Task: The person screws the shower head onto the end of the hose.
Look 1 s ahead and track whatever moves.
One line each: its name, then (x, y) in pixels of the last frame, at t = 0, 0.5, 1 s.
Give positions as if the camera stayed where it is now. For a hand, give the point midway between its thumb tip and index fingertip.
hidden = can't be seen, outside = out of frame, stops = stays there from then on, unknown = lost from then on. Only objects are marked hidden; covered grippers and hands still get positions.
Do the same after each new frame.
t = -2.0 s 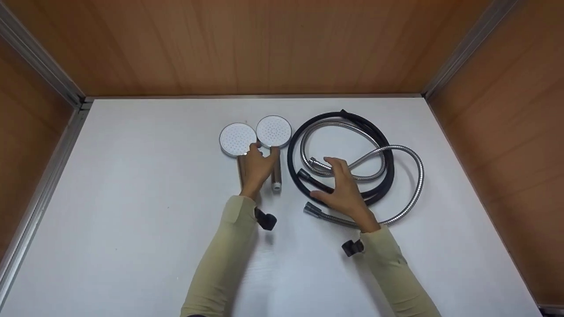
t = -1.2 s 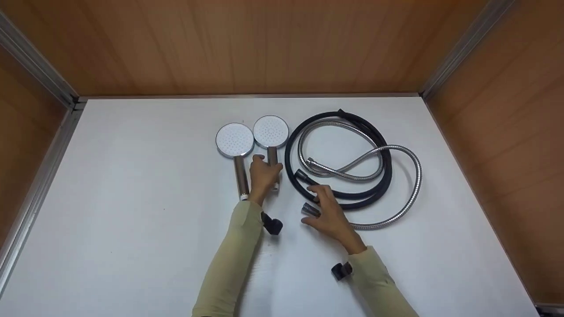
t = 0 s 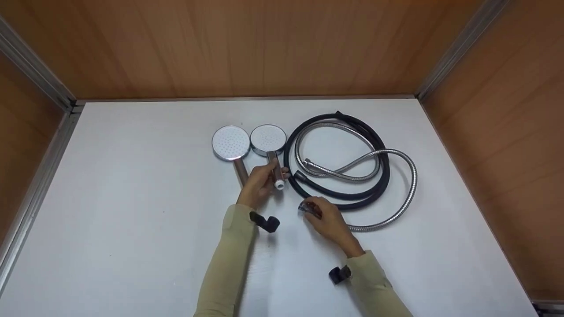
chrome shower head with white face: (271, 150) (271, 144) (260, 139)
right hand: (300, 209) (299, 198) (301, 190)

